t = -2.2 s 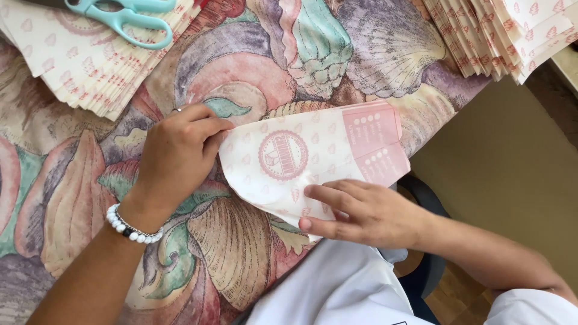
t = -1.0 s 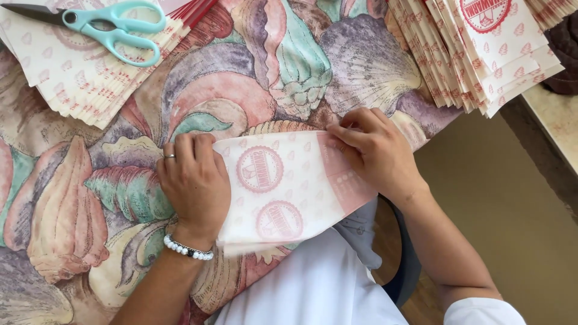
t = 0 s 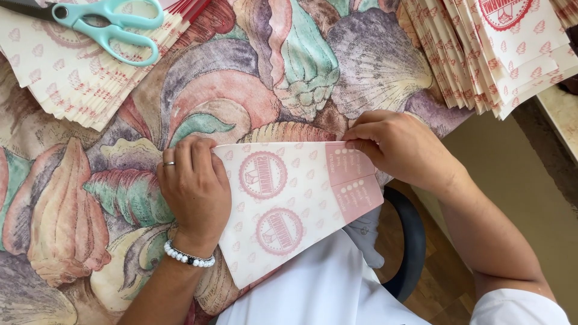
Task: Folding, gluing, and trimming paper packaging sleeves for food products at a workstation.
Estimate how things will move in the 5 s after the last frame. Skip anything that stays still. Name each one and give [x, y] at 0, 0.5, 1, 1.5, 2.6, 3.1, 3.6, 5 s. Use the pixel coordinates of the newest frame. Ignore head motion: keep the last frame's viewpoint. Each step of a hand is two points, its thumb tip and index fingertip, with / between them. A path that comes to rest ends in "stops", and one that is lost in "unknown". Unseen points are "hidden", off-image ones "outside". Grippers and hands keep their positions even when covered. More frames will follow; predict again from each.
red and white printed paper shawarma sleeve: [294, 194] [295, 193] [294, 194] [285, 182] [289, 179] [287, 184] [296, 193] [291, 211]
left hand: [207, 148]/[214, 144] [206, 147]/[212, 143] [205, 146]/[213, 142] [216, 158]/[216, 150] [216, 168]/[217, 164] [208, 182]/[223, 158] [215, 208]/[226, 162] [224, 210]/[203, 158]
right hand: [345, 142]/[346, 140] [347, 139]/[343, 136] [357, 144]/[356, 144] [350, 152]/[355, 154] [353, 165]/[309, 148] [342, 181]/[305, 152] [359, 165]/[305, 150] [263, 171]/[237, 157]

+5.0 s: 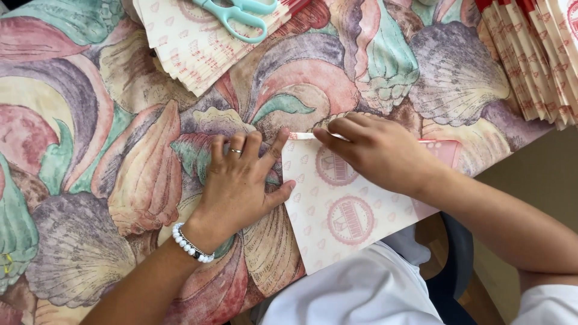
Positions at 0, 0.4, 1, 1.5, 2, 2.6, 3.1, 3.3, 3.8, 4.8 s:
left hand: [292, 184]/[285, 129] [298, 183]/[293, 128] [293, 124]/[298, 129] [294, 131]/[293, 134] [294, 131]/[293, 139] [280, 138]/[289, 124] [305, 163]/[312, 131] [305, 166]/[312, 130] [305, 165]/[319, 130] [310, 165]/[329, 136]
right hand: [337, 150]/[317, 132] [324, 141]/[311, 132] [327, 133]/[326, 134] [320, 142]/[326, 143] [321, 141]/[325, 146] [324, 146]/[306, 129] [372, 134]/[345, 137] [407, 132]/[387, 130] [440, 144]/[415, 135] [429, 149]/[372, 135]

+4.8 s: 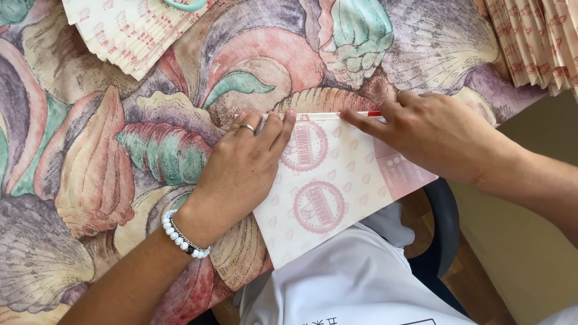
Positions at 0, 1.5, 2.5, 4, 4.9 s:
red and white printed paper shawarma sleeve: [338, 173] [339, 175] [331, 172] [330, 176] [376, 150]
left hand: [272, 149]/[291, 114] [301, 148]/[330, 110] [287, 143]/[309, 116] [290, 149]/[318, 117] [322, 153]/[310, 142]
right hand: [407, 123]/[342, 110] [430, 133]/[410, 119] [400, 129]/[397, 123] [355, 132]/[350, 131] [569, 125]/outside

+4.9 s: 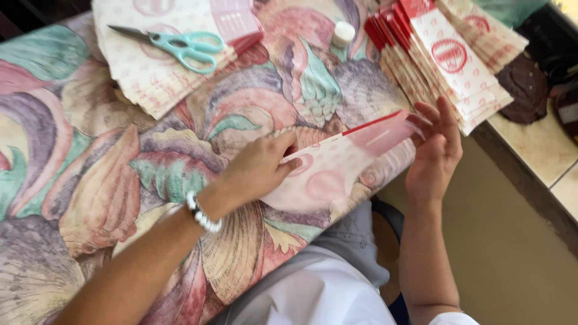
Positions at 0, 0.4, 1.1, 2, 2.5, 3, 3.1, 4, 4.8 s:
red and white printed paper shawarma sleeve: [339, 164] [282, 109] [300, 157] [293, 161] [306, 167] [304, 170] stops
left hand: [300, 171]/[291, 164] [242, 153]/[250, 147] [178, 151]/[217, 132] [228, 165]/[234, 162] [251, 209]/[259, 205] [251, 210]/[253, 209] [250, 209]/[253, 210] [247, 216]/[255, 206] [247, 213]/[249, 209]
right hand: [442, 135]/[442, 99] [329, 149]/[348, 75] [303, 135]/[324, 127] [273, 219]/[267, 217] [269, 223]/[264, 216] [272, 207]/[274, 207] [271, 208]/[273, 208] [303, 199]/[303, 197] [331, 194]/[326, 188]

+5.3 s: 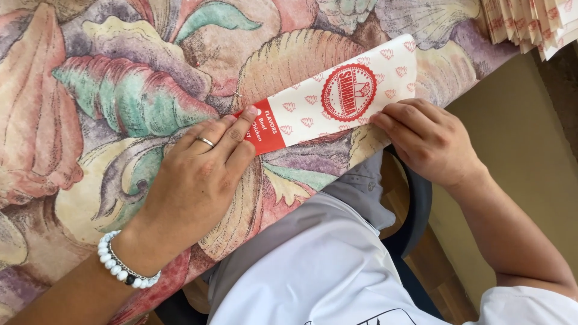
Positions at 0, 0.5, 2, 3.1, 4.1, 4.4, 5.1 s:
red and white printed paper shawarma sleeve: [325, 101] [324, 103] [312, 99] [310, 103] [311, 110] [311, 116] [310, 112]
left hand: [246, 162]/[245, 155] [242, 159]/[255, 142] [276, 150]/[283, 157] [272, 143]/[323, 131] [277, 148]/[334, 128] [289, 156]/[342, 125] [277, 147]/[335, 122]
right hand: [385, 123]/[376, 114] [379, 125]/[377, 119] [402, 120]/[388, 115] [402, 118]/[394, 115] [362, 107]/[340, 75] [392, 62]/[358, 61] [403, 134]/[385, 114]

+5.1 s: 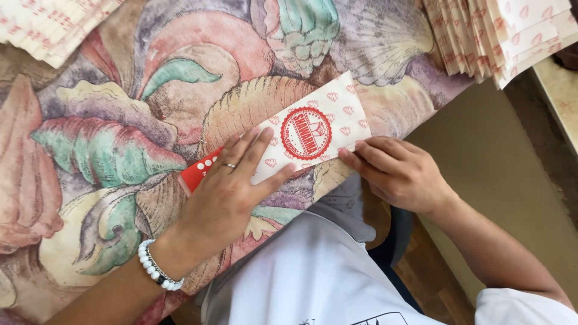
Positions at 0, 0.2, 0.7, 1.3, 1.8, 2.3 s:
red and white printed paper shawarma sleeve: [283, 143] [283, 140] [279, 145] [303, 160] [306, 111] outside
left hand: [243, 188]/[295, 164] [235, 183]/[285, 164] [257, 190]/[297, 166] [245, 181]/[268, 165] [266, 111]/[297, 89] [164, 57]/[144, 18]
right hand: [361, 170]/[343, 152] [361, 166]/[345, 151] [358, 161]/[350, 149] [430, 133]/[431, 117] [406, 76]/[392, 46] outside

